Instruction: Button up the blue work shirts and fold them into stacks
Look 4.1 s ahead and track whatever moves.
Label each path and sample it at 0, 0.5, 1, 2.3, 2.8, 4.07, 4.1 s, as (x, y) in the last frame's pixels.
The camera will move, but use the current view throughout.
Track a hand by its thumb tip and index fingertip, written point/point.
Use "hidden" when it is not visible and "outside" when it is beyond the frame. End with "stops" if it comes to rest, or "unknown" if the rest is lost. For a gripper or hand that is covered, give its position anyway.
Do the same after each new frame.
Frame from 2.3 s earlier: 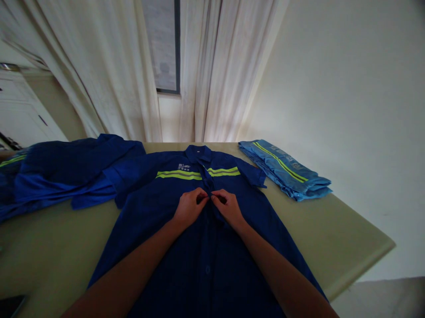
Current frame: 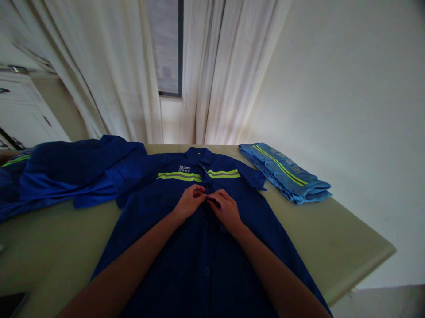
left hand: (206, 195)/(205, 191) (202, 197)/(207, 194) (203, 205)/(205, 201) (208, 215)/(211, 214) (211, 217)/(213, 218) (208, 214)/(207, 214) (208, 214)/(207, 214)
right hand: (209, 200)/(206, 198) (208, 210)/(211, 204) (220, 207)/(213, 203) (215, 214)/(210, 207) (215, 215)/(214, 213) (212, 213)/(211, 222) (212, 213)/(211, 222)

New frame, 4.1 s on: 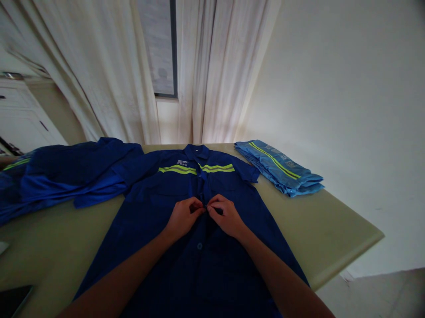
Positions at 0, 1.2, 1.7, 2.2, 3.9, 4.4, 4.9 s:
left hand: (205, 209)/(203, 208) (204, 209)/(201, 202) (205, 209)/(200, 202) (204, 203)/(199, 202) (199, 305)/(213, 258) (206, 275)/(219, 272) (209, 197)/(206, 182)
right hand: (208, 207)/(207, 216) (205, 210)/(200, 210) (207, 209)/(203, 207) (207, 209)/(203, 210) outside outside outside

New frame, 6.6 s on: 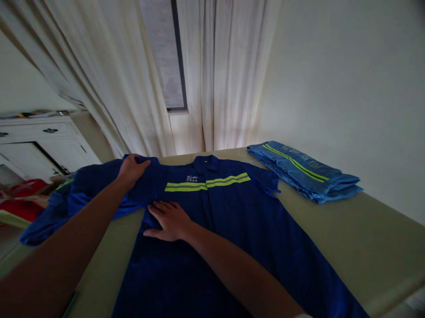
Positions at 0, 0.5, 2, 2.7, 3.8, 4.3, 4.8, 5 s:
dark blue work shirt with yellow stripes: (215, 237) (213, 234) (217, 241) (223, 228) (213, 214) (213, 214) (213, 213) (218, 244)
right hand: (145, 229)/(148, 208) (192, 178)/(193, 175) (194, 193)/(195, 179) (263, 177)/(269, 170) (258, 193)/(242, 185) (249, 193)/(243, 188) (244, 197)/(244, 183) (245, 196)/(248, 180)

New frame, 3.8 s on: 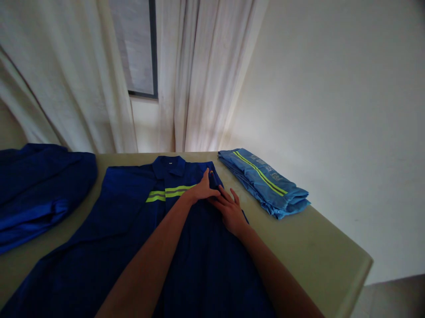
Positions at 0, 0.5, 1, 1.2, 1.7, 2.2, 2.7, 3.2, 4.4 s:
dark blue work shirt with yellow stripes: (166, 237) (167, 236) (167, 234) (167, 279) (167, 279) (167, 279) (167, 279) (167, 279) (169, 248)
left hand: (219, 192)/(211, 171) (198, 174)/(191, 165) (202, 178)/(205, 170) (210, 188)/(206, 177) (205, 184)/(206, 176) (33, 299)/(24, 278) outside outside (155, 173)/(155, 165)
right hand: (223, 209)/(206, 200) (213, 209)/(207, 203) (206, 215)/(209, 196) (208, 214)/(214, 193) (204, 223)/(208, 199) (207, 216)/(209, 201) (164, 294)/(173, 245) outside/(175, 270) (183, 171)/(183, 163)

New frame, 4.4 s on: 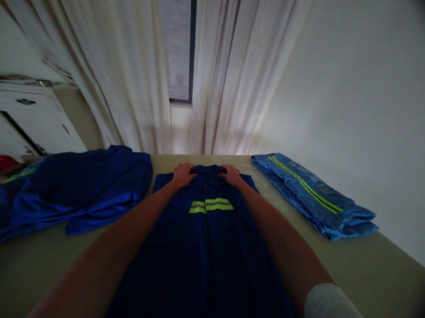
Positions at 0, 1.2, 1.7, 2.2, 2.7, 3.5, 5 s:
left hand: (195, 174)/(194, 167) (187, 190)/(184, 186) (161, 186)/(166, 182) (157, 188)/(162, 187) (171, 191)/(179, 187) (208, 208)/(210, 196) (177, 192)/(174, 183)
right hand: (219, 174)/(218, 166) (211, 203)/(219, 184) (211, 203)/(219, 184) (212, 203)/(219, 185) (212, 203)/(219, 185) (217, 194)/(222, 185) (213, 196)/(222, 183)

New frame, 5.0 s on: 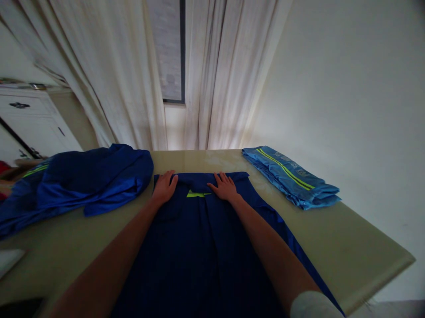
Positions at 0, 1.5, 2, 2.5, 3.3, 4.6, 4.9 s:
dark blue work shirt with yellow stripes: (207, 234) (207, 234) (206, 239) (215, 256) (198, 209) (194, 225) (225, 260)
right hand: (209, 182)/(216, 172) (263, 254)/(261, 230) outside/(324, 316) outside (243, 173)/(245, 176) (294, 230)/(294, 220) (317, 240)/(329, 231)

